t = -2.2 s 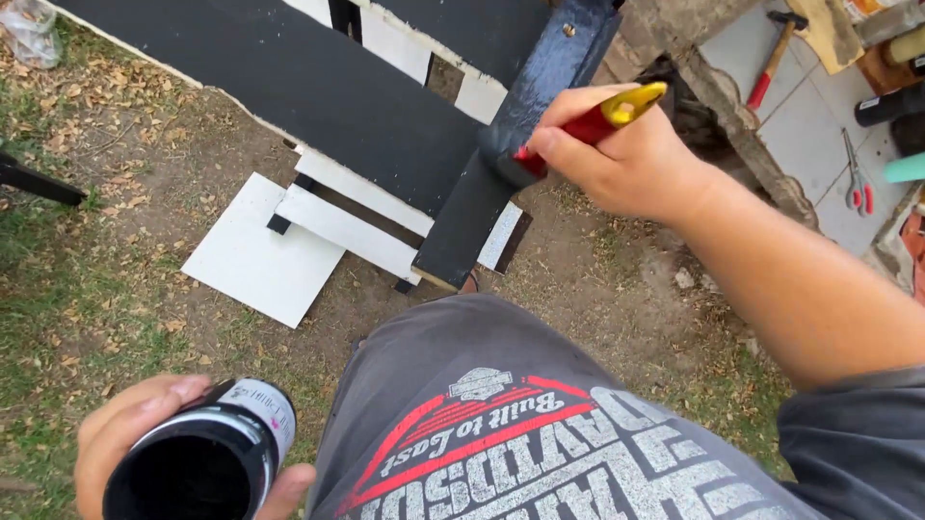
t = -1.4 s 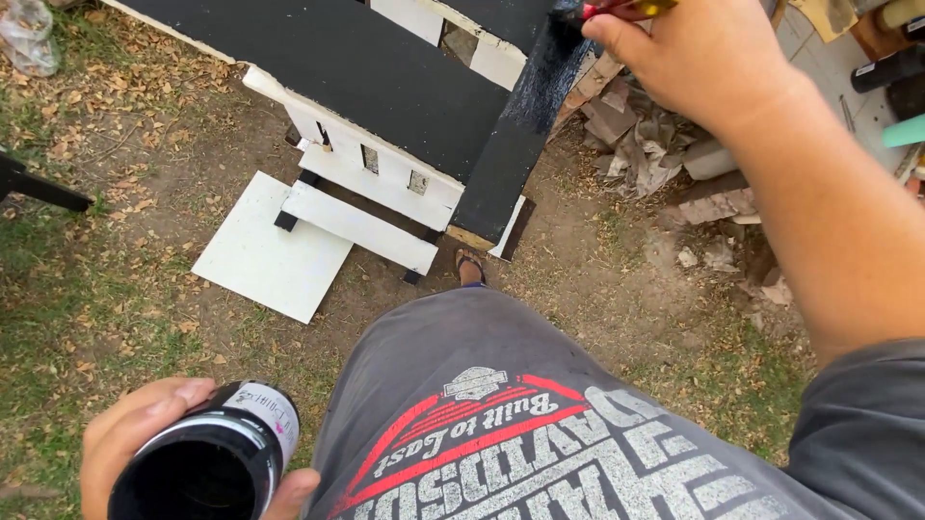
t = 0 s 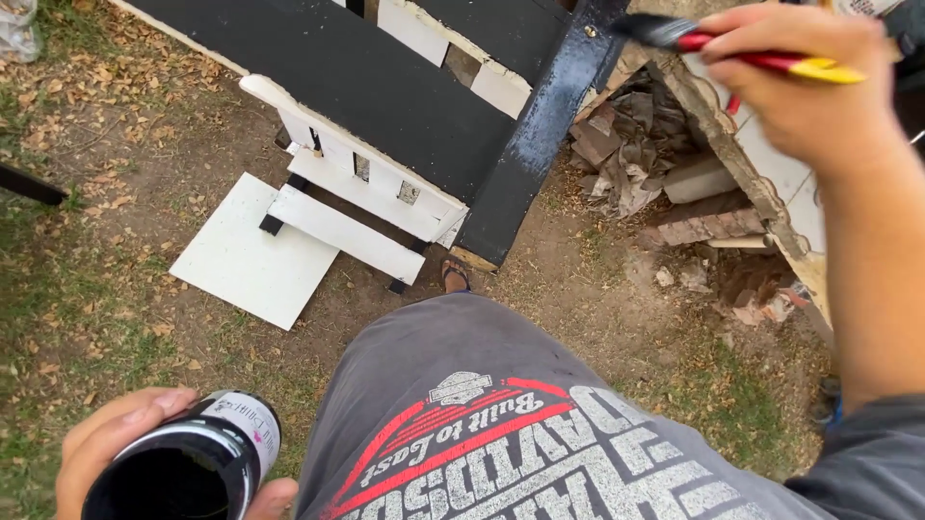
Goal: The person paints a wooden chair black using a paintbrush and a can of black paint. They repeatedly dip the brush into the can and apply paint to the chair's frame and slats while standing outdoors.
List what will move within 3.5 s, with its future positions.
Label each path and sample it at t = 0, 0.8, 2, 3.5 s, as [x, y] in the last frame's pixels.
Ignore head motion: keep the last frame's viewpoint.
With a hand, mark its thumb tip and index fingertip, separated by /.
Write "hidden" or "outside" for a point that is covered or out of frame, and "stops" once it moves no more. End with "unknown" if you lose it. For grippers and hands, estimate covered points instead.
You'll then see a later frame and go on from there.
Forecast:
paintbrush with red and yellow handle: [715, 45] [650, 145] outside [615, 127]
black paint can with hinged lid: [191, 462] [247, 404] [314, 360] [289, 386]
left hand: [296, 479]/[155, 408] [334, 429]/[193, 360] [399, 391]/[268, 319] [380, 407]/[241, 335]
right hand: [691, 60]/[693, 48] [647, 160]/[660, 151] [659, 8]/outside [614, 134]/[625, 136]

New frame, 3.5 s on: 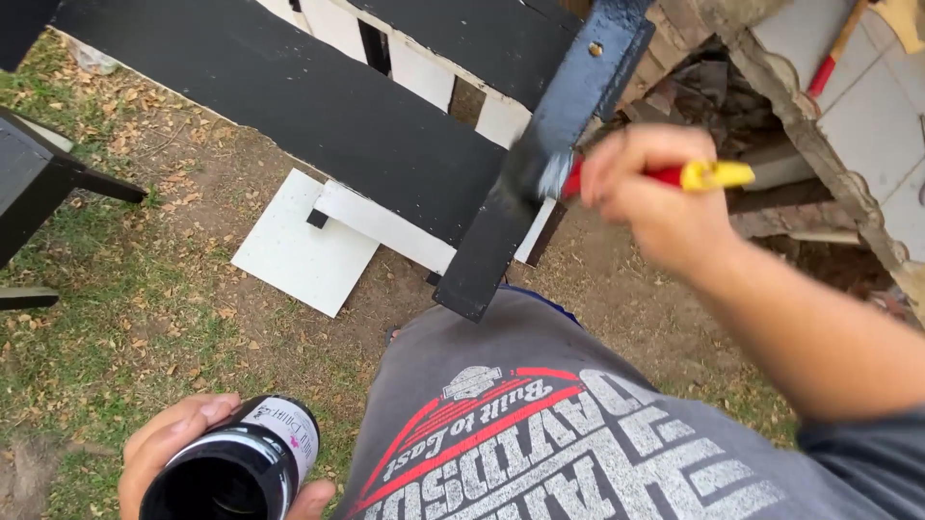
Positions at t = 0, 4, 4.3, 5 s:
paintbrush with red and yellow handle: [607, 178] hidden hidden [702, 249]
black paint can with hinged lid: [236, 465] [403, 483] [412, 467] [370, 416]
left hand: [330, 479]/[190, 419] [418, 484]/[404, 425] [426, 471]/[414, 410] [409, 449]/[372, 363]

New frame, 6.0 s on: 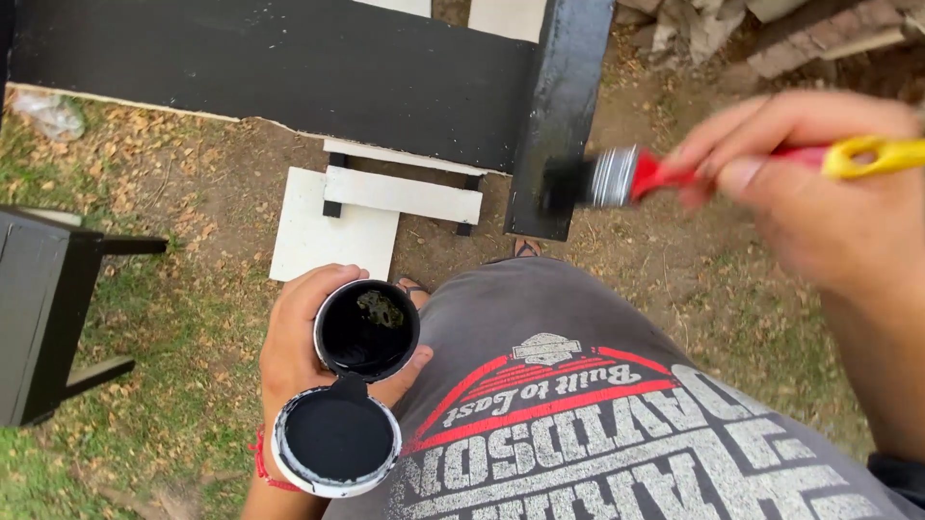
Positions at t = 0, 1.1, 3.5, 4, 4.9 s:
paintbrush with red and yellow handle: [694, 172] hidden hidden [682, 131] [619, 306]
black paint can with hinged lid: [366, 329] [263, 360] [253, 361] [241, 355] [265, 345]
left hand: [425, 351]/[356, 282] [311, 390]/[261, 311] [304, 394]/[257, 312] [299, 384]/[250, 306] [320, 378]/[275, 297]

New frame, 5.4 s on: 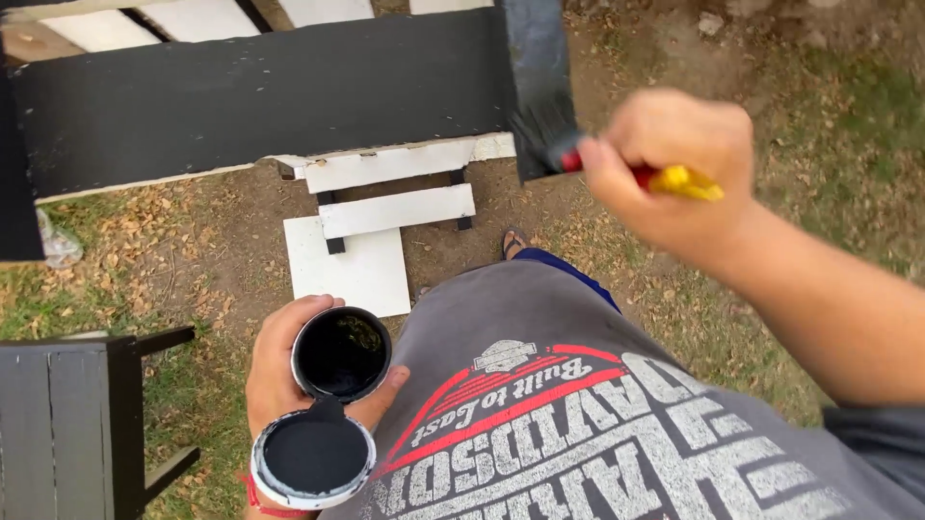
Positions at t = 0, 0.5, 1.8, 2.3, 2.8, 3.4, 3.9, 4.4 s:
paintbrush with red and yellow handle: [600, 163] [577, 205] [719, 104] [689, 121] [709, 165] [688, 80] [724, 112] [682, 24]
black paint can with hinged lid: [341, 354] [316, 364] [339, 362] [387, 391] [412, 371] [423, 368] [435, 370] [455, 371]
left hand: [396, 366]/[336, 307] [376, 370]/[308, 316] [401, 374]/[337, 311] [448, 400]/[369, 328] [471, 384]/[394, 307] [482, 383]/[406, 306] [491, 382]/[415, 308] [509, 385]/[429, 312]
right hand: [579, 130]/[628, 176] [564, 178]/[606, 230] [760, 98]/[777, 66] [722, 110]/[738, 106] [743, 158]/[718, 184] [694, 71]/[687, 61] [735, 89]/[735, 71] [721, 2]/[707, 35]

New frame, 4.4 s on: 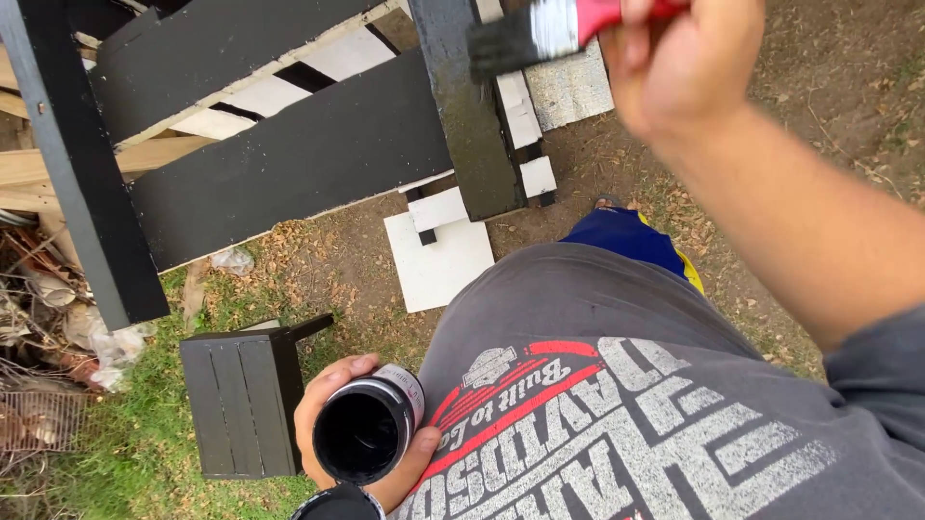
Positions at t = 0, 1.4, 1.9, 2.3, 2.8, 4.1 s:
paintbrush with red and yellow handle: [614, 12] [608, 108] [617, 79] [650, 148] [592, 120] [640, 36]
black paint can with hinged lid: [369, 425] [403, 394] [403, 396] [404, 392] [415, 390] [415, 390]
left hand: [434, 431]/[343, 374] [470, 403]/[375, 344] [472, 404]/[374, 346] [471, 400]/[372, 343] [479, 399]/[382, 338] [480, 400]/[380, 343]
right hand: outside/[648, 16] [631, 54]/[614, 58] outside/[630, 48] [668, 100]/[648, 132] [614, 43]/[601, 77] outside/[657, 20]

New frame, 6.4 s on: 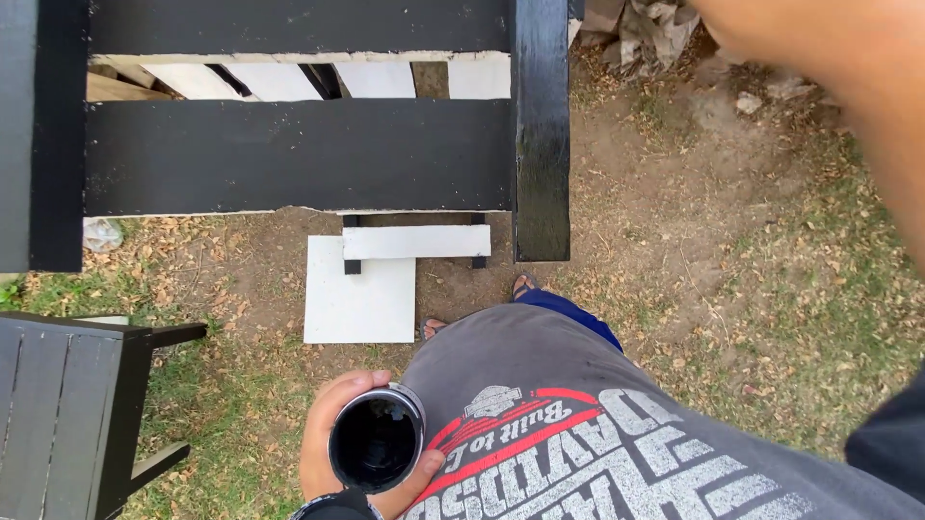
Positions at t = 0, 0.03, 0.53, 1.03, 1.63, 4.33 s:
paintbrush with red and yellow handle: hidden hidden [612, 124] [616, 108] [621, 88] hidden
left hand: [440, 447]/[374, 381] [440, 448]/[374, 382] [430, 450]/[371, 384] [427, 453]/[369, 386] [421, 455]/[362, 386] [447, 439]/[387, 375]
right hand: [652, 2]/[681, 22] [644, 11]/[671, 30] [594, 154]/[583, 147] [555, 35]/[549, 44] [604, 113]/[591, 108] unknown

